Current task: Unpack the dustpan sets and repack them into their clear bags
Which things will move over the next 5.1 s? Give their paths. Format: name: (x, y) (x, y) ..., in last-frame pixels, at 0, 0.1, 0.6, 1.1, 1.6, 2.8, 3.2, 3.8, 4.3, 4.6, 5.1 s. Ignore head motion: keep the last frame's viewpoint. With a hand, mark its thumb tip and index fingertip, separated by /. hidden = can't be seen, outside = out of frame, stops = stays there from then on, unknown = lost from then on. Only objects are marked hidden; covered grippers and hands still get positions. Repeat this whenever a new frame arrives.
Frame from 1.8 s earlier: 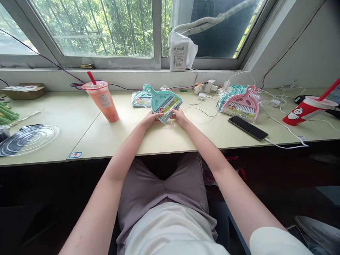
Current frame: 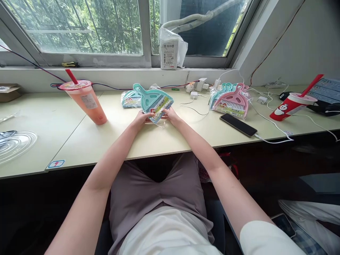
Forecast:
teal dustpan and brush set in a clear bag: (156, 103) (155, 104) (143, 99) (147, 106) (152, 110) (155, 106) (161, 101) (159, 104) (161, 100) stops
left hand: (156, 115)/(155, 111) (156, 115)/(156, 111) (142, 109)/(142, 105) (141, 114)/(142, 107) (148, 117)/(146, 112) (154, 116)/(146, 98) unknown
right hand: (159, 109)/(162, 107) (159, 108)/(162, 107) (177, 103)/(174, 93) (163, 102)/(163, 104) (165, 104)/(165, 107) (165, 108)/(167, 104) (171, 107)/(173, 104) stops

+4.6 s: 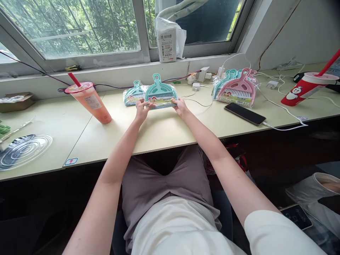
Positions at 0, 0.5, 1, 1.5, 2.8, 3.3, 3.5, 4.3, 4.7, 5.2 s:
teal dustpan and brush set in a clear bag: (160, 94) (160, 96) (159, 96) (158, 95) (154, 97) (155, 95) (154, 95) (154, 97) (155, 100) (149, 99)
left hand: (154, 103)/(153, 105) (154, 102)/(156, 107) (152, 100)/(155, 109) (149, 99)/(146, 96) (153, 106)/(138, 99) (150, 103)/(141, 99) (150, 103)/(141, 99) unknown
right hand: (170, 100)/(172, 98) (170, 99)/(173, 98) (168, 100)/(171, 98) (168, 101)/(169, 99) (159, 104)/(166, 98) (159, 101)/(165, 96) (160, 101)/(164, 97) (165, 103)/(165, 101) (166, 104)/(165, 102) (161, 104)/(160, 101)

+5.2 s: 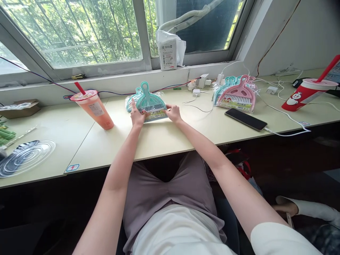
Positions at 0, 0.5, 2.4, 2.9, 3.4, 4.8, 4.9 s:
teal dustpan and brush set in a clear bag: (151, 106) (154, 105) (162, 103) (165, 101) (161, 100) (155, 100) (154, 100)
left hand: (150, 112)/(133, 98) (150, 112)/(142, 99) (162, 116)/(149, 97) (161, 116)/(160, 109) (152, 107)/(140, 99) (150, 108)/(144, 109) (149, 108)/(144, 110)
right hand: (163, 110)/(161, 107) (166, 109)/(166, 106) (168, 108)/(174, 103) unknown

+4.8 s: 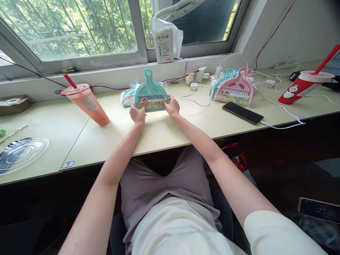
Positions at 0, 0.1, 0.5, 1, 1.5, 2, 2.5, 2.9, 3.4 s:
teal dustpan and brush set in a clear bag: (151, 94) (150, 94) (152, 96) (149, 98) (150, 99) (142, 96) (135, 96) stops
left hand: (146, 102)/(141, 104) (146, 102)/(140, 105) (141, 102)/(142, 106) (137, 103)/(138, 107) (140, 105)/(140, 109) (133, 103)/(131, 108) (126, 102)/(117, 96) (127, 101)/(120, 96) (140, 99)/(144, 92)
right hand: (160, 100)/(165, 97) (161, 100)/(164, 97) (161, 101)/(164, 98) (159, 104)/(161, 101) (164, 105)/(163, 100) (156, 102)/(155, 100) (146, 97)/(146, 92) (145, 98)/(146, 92) (147, 97)/(148, 95)

